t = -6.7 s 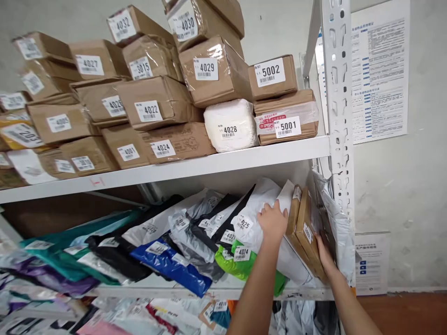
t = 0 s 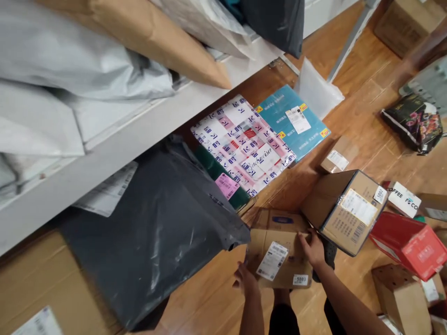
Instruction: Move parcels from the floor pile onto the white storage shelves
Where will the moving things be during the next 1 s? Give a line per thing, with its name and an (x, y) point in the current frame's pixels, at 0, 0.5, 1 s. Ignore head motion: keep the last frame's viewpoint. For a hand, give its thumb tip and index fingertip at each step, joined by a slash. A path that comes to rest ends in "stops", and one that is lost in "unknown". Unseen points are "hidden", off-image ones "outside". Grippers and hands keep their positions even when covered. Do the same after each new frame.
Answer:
brown box with blue logos: (279, 248) (317, 252) outside

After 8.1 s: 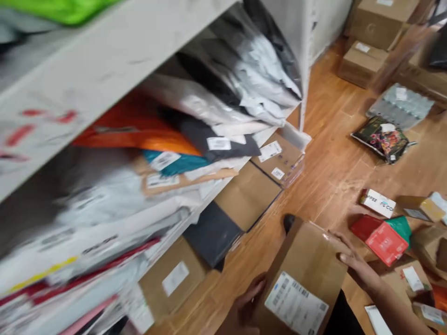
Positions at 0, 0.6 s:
plain brown box with white label: (302, 279) (214, 267)
right hand: (343, 257)/(329, 239) (233, 286)/(241, 276)

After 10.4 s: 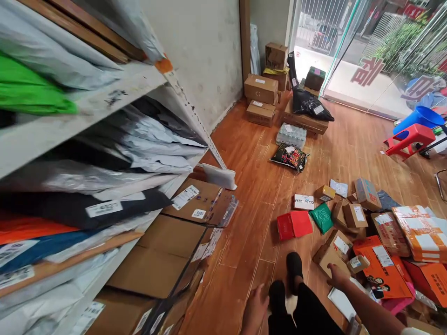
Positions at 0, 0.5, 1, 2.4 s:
red box: (294, 225) (294, 225) (274, 219) (292, 205)
left hand: (263, 298)/(265, 284) (277, 240)/(270, 238) (264, 223)/(257, 224) (297, 217)/(293, 218)
right hand: (331, 283)/(326, 274) (300, 240)/(304, 232) (283, 226)/(286, 228) (334, 252)/(336, 254)

